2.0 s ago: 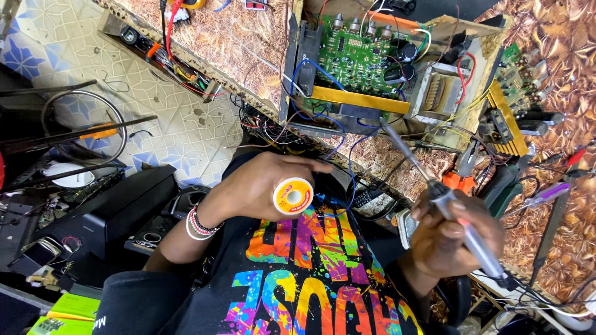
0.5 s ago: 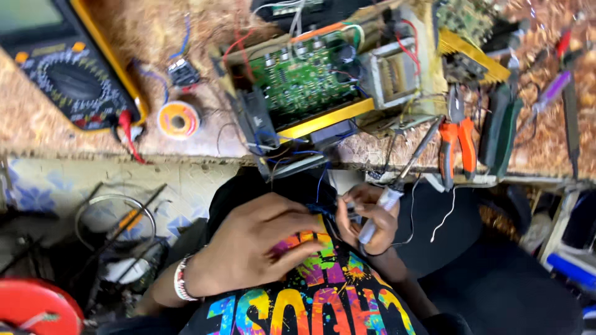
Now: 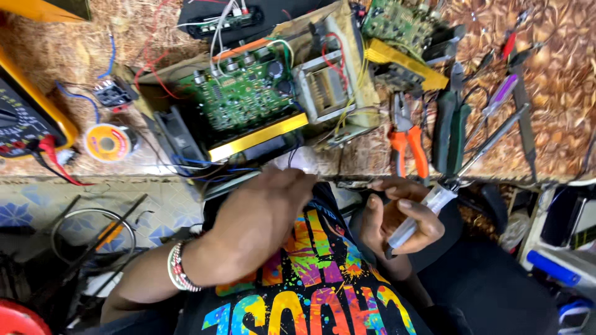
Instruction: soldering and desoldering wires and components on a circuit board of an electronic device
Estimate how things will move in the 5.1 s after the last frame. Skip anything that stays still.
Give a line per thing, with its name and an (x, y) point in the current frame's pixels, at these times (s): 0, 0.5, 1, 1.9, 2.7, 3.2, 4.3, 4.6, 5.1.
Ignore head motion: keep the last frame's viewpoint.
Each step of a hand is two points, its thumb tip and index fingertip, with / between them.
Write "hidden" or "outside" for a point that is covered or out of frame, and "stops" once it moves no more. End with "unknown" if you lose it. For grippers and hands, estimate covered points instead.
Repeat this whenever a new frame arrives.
soldering iron: (440, 195) (434, 115) (433, 133) (458, 166) (453, 148) (442, 137) (368, 138) (345, 136) (346, 137)
thin dark brown wire: hidden (345, 137) (343, 145) (314, 116) hidden hidden hidden hidden hidden
left hand: (295, 198)/(305, 185) (310, 150)/(317, 143) (333, 149)/(337, 144) (321, 147)/(309, 146) (294, 122)/(293, 107) (275, 167)/(284, 156) (278, 168)/(280, 147) stops
right hand: (377, 196)/(403, 203) (383, 132)/(401, 133) (357, 154)/(397, 157) (476, 217)/(471, 174) (455, 178)/(464, 141) (429, 155)/(455, 146) (373, 118)/(350, 128) (335, 140)/(330, 125) (340, 141)/(337, 123)

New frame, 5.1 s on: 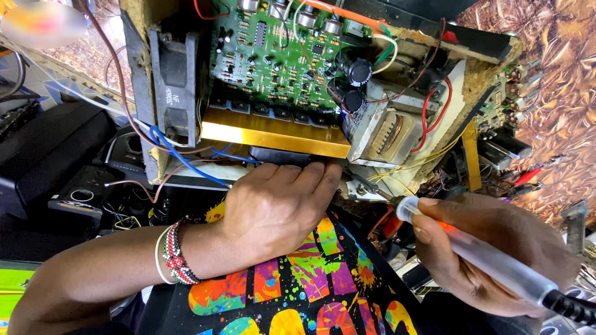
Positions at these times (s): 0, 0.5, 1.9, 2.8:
soldering iron: (434, 225) (424, 235) (430, 228) (429, 226)
right hand: (421, 221)/(433, 199) (411, 236)/(415, 211) (416, 223)/(407, 210) (420, 218)/(413, 201)

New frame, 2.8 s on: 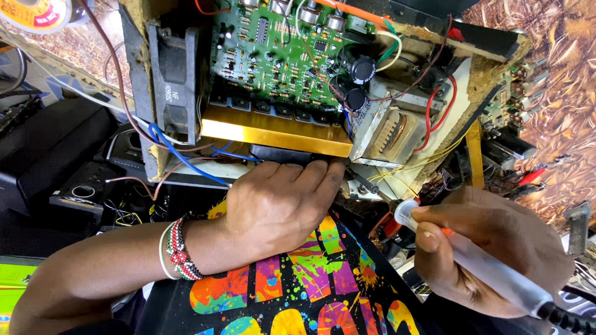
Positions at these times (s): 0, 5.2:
soldering iron: (430, 228) (496, 333)
left hand: (321, 185)/(336, 164) (313, 234)/(341, 236)
right hand: (422, 220)/(414, 203) outside

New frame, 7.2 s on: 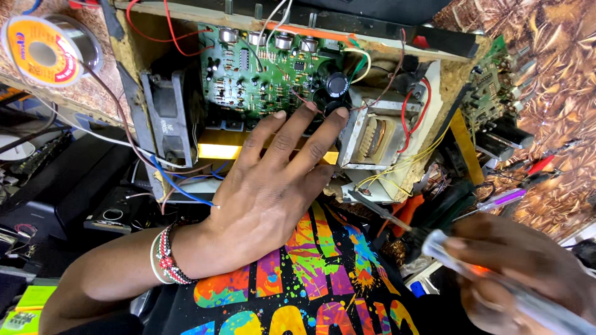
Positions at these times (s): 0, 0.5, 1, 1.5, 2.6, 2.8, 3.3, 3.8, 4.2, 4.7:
soldering iron: (447, 251) (447, 253) (460, 256) (416, 233) (416, 233) (413, 234) (415, 234) (426, 235) (465, 250) (461, 248)
short blue wire: (348, 203) (340, 177) hidden hidden hidden hidden hidden hidden hidden hidden
left hand: (326, 172)/(323, 165) (332, 183)/(332, 180) (317, 168)/(307, 187) (317, 169)/(315, 168) (316, 168)/(316, 168) (316, 168)/(318, 161) (316, 168)/(317, 162) (314, 166)/(317, 159) (315, 169)/(310, 174) (315, 169)/(311, 173)
right hand: (484, 278)/(454, 247) (472, 288)/(453, 244) (500, 292)/(469, 243) (418, 231)/(401, 212) (426, 241)/(412, 217) (421, 240)/(405, 221) (422, 238)/(408, 218) (445, 250)/(425, 223) (515, 284)/(479, 250) (511, 284)/(478, 248)

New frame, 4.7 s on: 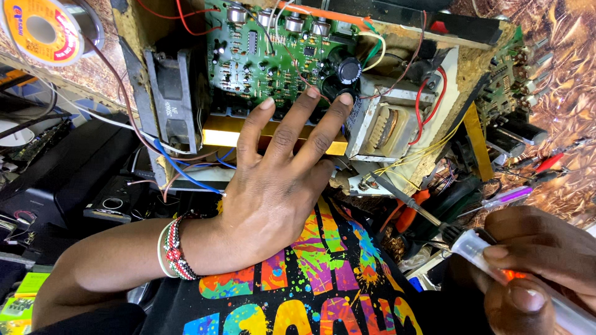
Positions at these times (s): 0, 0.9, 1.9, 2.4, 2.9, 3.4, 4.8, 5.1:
soldering iron: (473, 248) (477, 250) (473, 279) (481, 231) (475, 262) (484, 270) hidden (477, 256)
long brown wire: (160, 190) (160, 190) (160, 190) (168, 203) (86, 209) (99, 274) hidden hidden
left hand: (325, 163)/(320, 166) (324, 162)/(321, 163) (240, 315)/(261, 259) (183, 231)/(162, 181) (33, 253)/(6, 233) outside (175, 244)/(185, 236) (163, 256)/(187, 227)
right hand: (525, 285)/(490, 248) (528, 282)/(494, 251) (524, 323)/(499, 300) (508, 231)/(524, 237) (499, 264)/(466, 260) (475, 286)/(463, 273) unknown

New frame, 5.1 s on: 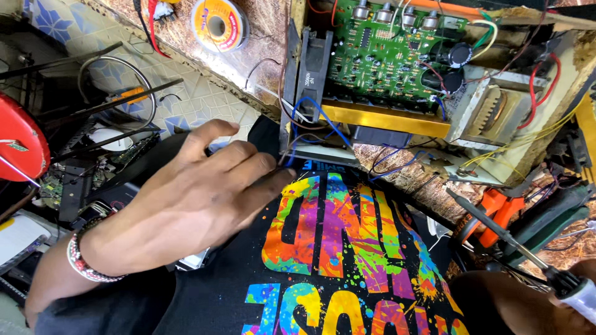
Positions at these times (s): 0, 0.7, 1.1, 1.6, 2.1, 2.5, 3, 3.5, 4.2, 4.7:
soldering iron: (573, 288) (579, 298) (569, 294) (580, 295) (595, 282) (488, 149) (476, 119) (594, 231) (438, 195) (424, 188)
long blue wire: (326, 117) (326, 117) (326, 117) (348, 137) (379, 165) (386, 135) (354, 73) (320, 33) (318, 56) (313, 54)
left hand: (270, 193)/(290, 171) (310, 175)/(292, 166) (315, 239)/(339, 226) (334, 140)/(374, 140) (357, 175)/(366, 159) (358, 145)/(357, 140) (362, 101)/(361, 101) (330, 104)/(311, 117) (316, 114)/(319, 120) (304, 116)/(315, 124)
right hand: (573, 248)/(581, 259) (487, 239)/(488, 246) (466, 248)/(467, 254) (470, 268)/(473, 274) (526, 275)/(494, 211) (393, 143)/(407, 169) (384, 122)/(389, 143) (562, 255)/outside (447, 209)/(447, 186) (436, 200)/(436, 183)

